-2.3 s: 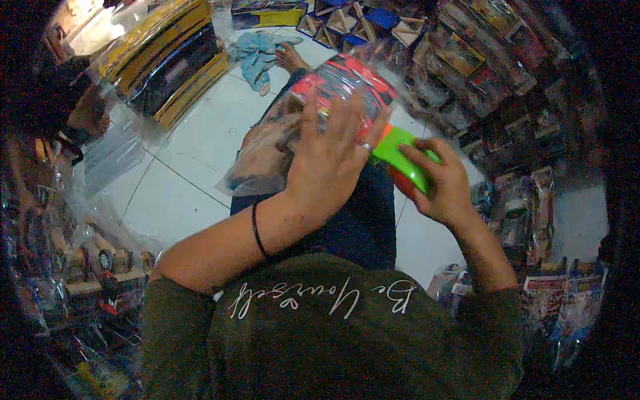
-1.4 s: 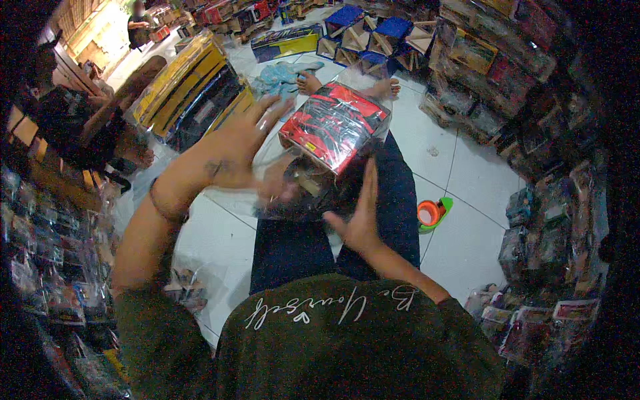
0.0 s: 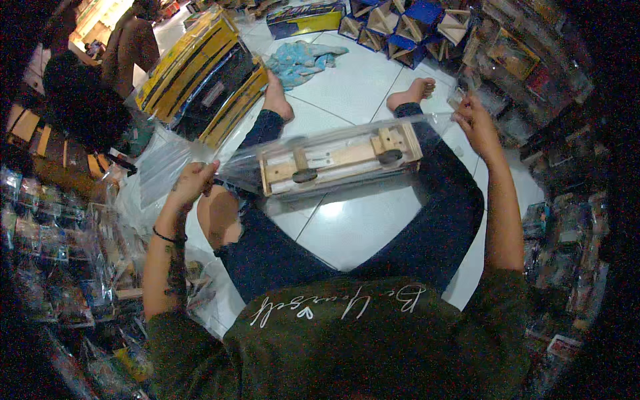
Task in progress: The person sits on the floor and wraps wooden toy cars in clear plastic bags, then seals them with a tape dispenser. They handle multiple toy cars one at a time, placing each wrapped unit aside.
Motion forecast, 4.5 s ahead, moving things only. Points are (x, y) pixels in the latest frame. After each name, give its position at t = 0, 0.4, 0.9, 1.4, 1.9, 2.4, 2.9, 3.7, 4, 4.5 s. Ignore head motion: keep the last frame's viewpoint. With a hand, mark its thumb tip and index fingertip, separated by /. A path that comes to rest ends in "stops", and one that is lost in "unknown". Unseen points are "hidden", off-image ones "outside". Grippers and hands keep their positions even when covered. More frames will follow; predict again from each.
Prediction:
left hand: (217, 161)/(211, 180) (324, 157)/(319, 124) (328, 153)/(320, 154) (326, 155)/(321, 138) (333, 150)/(330, 148) (339, 140)/(334, 145) (336, 153)/(333, 151) (248, 147)/(242, 128) (337, 155)/(336, 148) (339, 155)/(337, 145)
right hand: (455, 116)/(457, 114) (356, 151)/(354, 142) (347, 157)/(344, 147) (341, 154)/(348, 149) (455, 123)/(455, 109) (352, 153)/(348, 139) (397, 148)/(395, 141) (350, 154)/(351, 148) (354, 152)/(354, 144) (350, 159)/(348, 150)

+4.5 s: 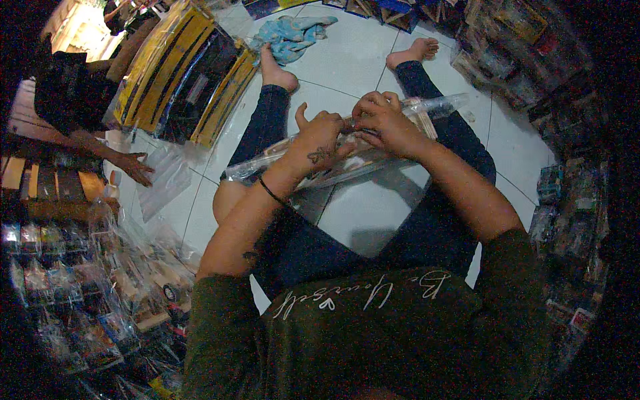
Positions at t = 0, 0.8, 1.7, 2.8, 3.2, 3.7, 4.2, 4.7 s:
green and orange tape dispenser: hidden hidden hidden (502, 172) (356, 84) (343, 94) (374, 126) (385, 176)
left hand: (350, 135)/(345, 124) (340, 142)/(338, 134) (343, 135)/(339, 138) (355, 125)/(346, 129) (348, 127)/(346, 128) (351, 130)/(350, 132) (357, 128)/(353, 127) (351, 122)/(343, 127)
right hand: (362, 138)/(358, 128) (360, 141)/(358, 132) (364, 137)/(363, 128) (500, 158)/(493, 158) (370, 75)/(361, 57) (339, 83)/(345, 71) (381, 115)/(392, 96) (395, 191)/(401, 169)

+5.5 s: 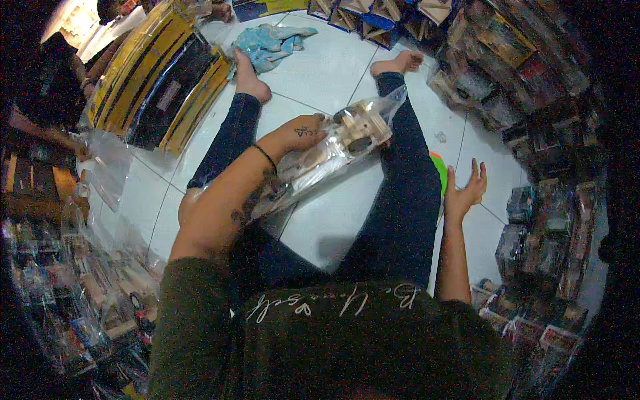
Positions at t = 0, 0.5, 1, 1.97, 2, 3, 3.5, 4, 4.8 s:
red wooden toy bus in clear plastic bag: (322, 160) (314, 141) (360, 206) (348, 238) (349, 232) (352, 212) (366, 233) (339, 217) (352, 217)
green and orange tape dispenser: (439, 172) (439, 172) (439, 172) (439, 172) (439, 172) (441, 156) (262, 214) (402, 219) (95, 154)
left hand: (325, 132)/(321, 123) (249, 108)/(272, 133) (346, 238)/(316, 182) (343, 269)/(372, 248) (340, 253)/(366, 228) (349, 245)/(374, 210) (350, 247)/(363, 209) (351, 253)/(371, 219) (337, 240)/(361, 209)
right hand: (450, 170)/(474, 162) (349, 115)/(330, 108) (427, 114)/(392, 102) (345, 141)/(331, 128) (346, 151)/(331, 137) (444, 156)/(453, 160) (280, 224)/(229, 188) (471, 242)/(408, 236) (114, 148)/(89, 133)

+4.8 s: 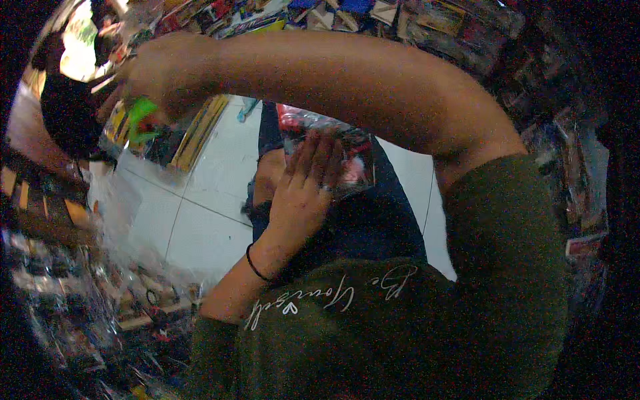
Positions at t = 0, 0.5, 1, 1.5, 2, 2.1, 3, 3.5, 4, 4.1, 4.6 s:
red wooden toy bus in clear plastic bag: (328, 148) (280, 184) stops
green and orange tape dispenser: (143, 118) (457, 176) (427, 203) (436, 198) (435, 194) (429, 199) (423, 199) (400, 191) (394, 199) (390, 198) (383, 185)
empty white tape roll: hidden (451, 177) (416, 207) (422, 205) (433, 222) (444, 225) (414, 239) (405, 236) (414, 231) (420, 230) (430, 279)
left hand: (325, 180)/(335, 144) (395, 262)/(407, 218) (403, 198)/(402, 196) (410, 187)/(409, 193) (426, 206)/(420, 213) (422, 191)/(417, 203) (409, 187)/(392, 193) (397, 210)/(384, 202) (385, 229)/(380, 221) (389, 230)/(386, 221) (374, 201)/(370, 189)
right hand: (160, 112)/(140, 104) (463, 188)/(444, 174) (420, 228)/(424, 225) (433, 202)/(419, 210) (445, 210)/(436, 208) (456, 215)/(454, 212) (408, 236)/(416, 249) (410, 226)/(410, 233) (415, 227)/(416, 218) (420, 223)/(426, 217) (415, 287)/(421, 279)

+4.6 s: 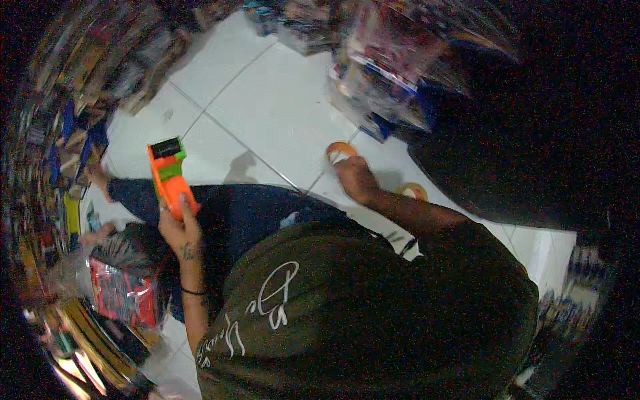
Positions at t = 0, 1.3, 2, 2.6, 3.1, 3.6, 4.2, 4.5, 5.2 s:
green and orange tape dispenser: (172, 178) (247, 140) (224, 144) (192, 152) stops
full roll of clear yellowish tape: (411, 193) (234, 107) (175, 156) (172, 205) (173, 216) (173, 213) (177, 215) stops
left hand: (180, 196)/(176, 189) (245, 153)/(237, 147) (192, 188)/(166, 166) (198, 213)/(175, 194) (153, 208)/(171, 210) (152, 201)/(171, 210) (157, 200)/(176, 213) stops
right hand: (338, 176)/(335, 163) (251, 74)/(235, 82) (188, 110)/(183, 118) (177, 197)/(169, 180) (191, 216)/(186, 201) (198, 219)/(182, 197) (200, 216)/(183, 200) (197, 211)/(181, 194) (203, 205)/(183, 197)

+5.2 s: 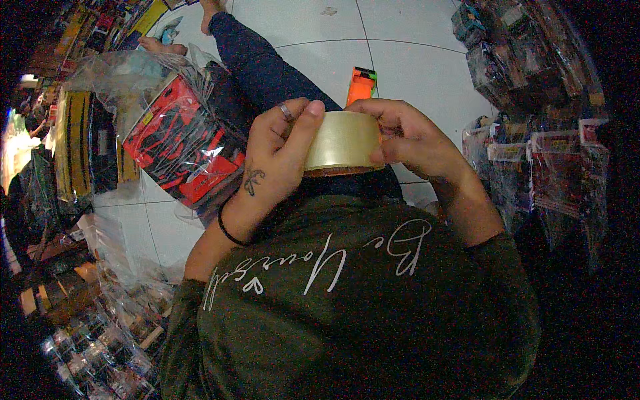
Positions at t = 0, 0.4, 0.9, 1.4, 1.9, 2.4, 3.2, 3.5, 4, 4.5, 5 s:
green and orange tape dispenser: (362, 84) (362, 84) (362, 84) (362, 84) (362, 84) (362, 84) (361, 87) (368, 96) (381, 61) (376, 66) (370, 71)
full roll of clear yellowish tape: (341, 143) (341, 140) (330, 119) (337, 121) (342, 128) (341, 114) (420, 108) (402, 97) (394, 84) (388, 102) (373, 108)
left hand: (317, 102)/(321, 132) (313, 100)/(319, 128) (307, 101)/(306, 110) (307, 105)/(308, 112) (311, 107)/(314, 116) (285, 100)/(309, 111) (363, 109)/(356, 103) (369, 88)/(370, 92) (405, 94)/(391, 72) (389, 142)/(377, 100) (392, 143)/(372, 117)
right hand: (365, 154)/(338, 123) (376, 151)/(337, 111) (371, 141)/(377, 128) (379, 121)/(387, 101) (376, 115)/(379, 116) (417, 73)/(408, 94) (428, 104)/(419, 102) (412, 95)/(404, 94) (401, 99)/(403, 84) (415, 71)/(425, 54) (400, 37)/(410, 32)

